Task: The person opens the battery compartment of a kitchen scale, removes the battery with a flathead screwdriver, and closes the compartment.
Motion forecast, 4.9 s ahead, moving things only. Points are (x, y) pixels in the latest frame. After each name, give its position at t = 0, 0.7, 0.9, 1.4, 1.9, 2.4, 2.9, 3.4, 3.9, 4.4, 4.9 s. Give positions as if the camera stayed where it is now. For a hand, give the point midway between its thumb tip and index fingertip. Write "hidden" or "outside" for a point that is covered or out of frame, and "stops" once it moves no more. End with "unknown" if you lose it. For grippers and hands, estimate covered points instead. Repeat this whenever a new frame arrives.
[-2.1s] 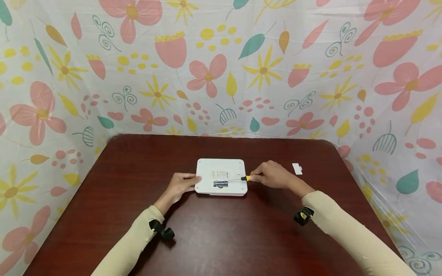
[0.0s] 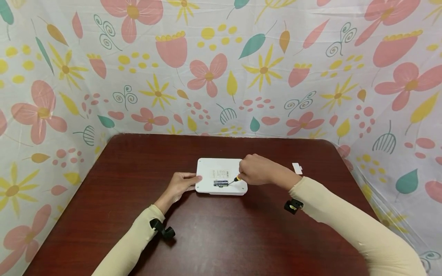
yellow-handled flathead screwdriver: (238, 178) (233, 181) (235, 180) (237, 179) (240, 179) (242, 179) (244, 180) (245, 180) (246, 180) (247, 181) (261, 172)
right hand: (251, 178) (246, 177) (248, 177) (252, 178) (254, 180) (253, 181) (253, 180) (254, 180) (255, 180) (257, 180) (270, 173)

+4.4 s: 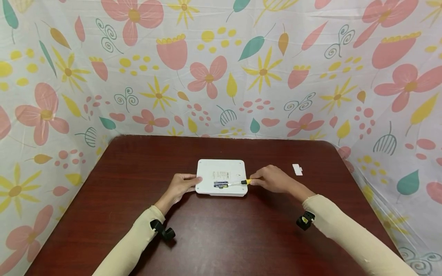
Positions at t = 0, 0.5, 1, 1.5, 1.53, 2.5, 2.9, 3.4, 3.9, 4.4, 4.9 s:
yellow-handled flathead screwdriver: (247, 182) (261, 173) (273, 167) (279, 170) (279, 170) (284, 175) stops
right hand: (257, 181) (270, 174) (281, 171) (287, 175) (287, 175) (292, 178) (292, 178) (292, 176) (283, 162) (251, 170) (238, 178)

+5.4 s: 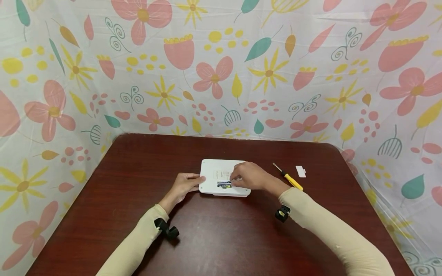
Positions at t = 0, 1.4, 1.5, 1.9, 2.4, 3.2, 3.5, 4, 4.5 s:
small blue battery: (224, 182) (224, 183) (225, 183) (224, 183) (225, 183) (224, 183) (226, 180) (241, 169) (264, 160)
right hand: (238, 183) (238, 183) (239, 182) (240, 180) (239, 179) (237, 183) (238, 181) (254, 171) (276, 163)

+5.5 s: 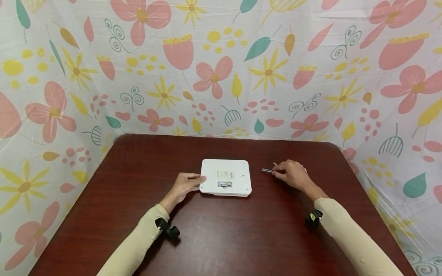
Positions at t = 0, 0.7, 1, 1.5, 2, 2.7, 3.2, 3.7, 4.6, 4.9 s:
right hand: (280, 173) (280, 175) (280, 174) (280, 171) (272, 169) (246, 170) (232, 177) (229, 184) (235, 185) (235, 183)

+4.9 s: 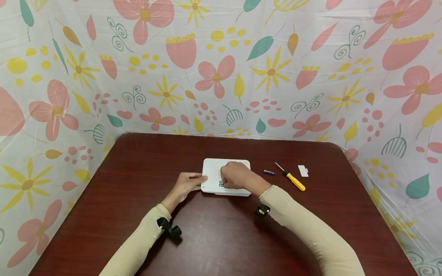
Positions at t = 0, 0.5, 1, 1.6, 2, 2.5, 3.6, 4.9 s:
small blue battery: (222, 183) (222, 183) (222, 183) (222, 184) (222, 183) (226, 179) (268, 172) (273, 180)
right hand: (237, 182) (238, 182) (237, 181) (237, 183) (237, 183) (238, 181) (277, 175) (280, 180)

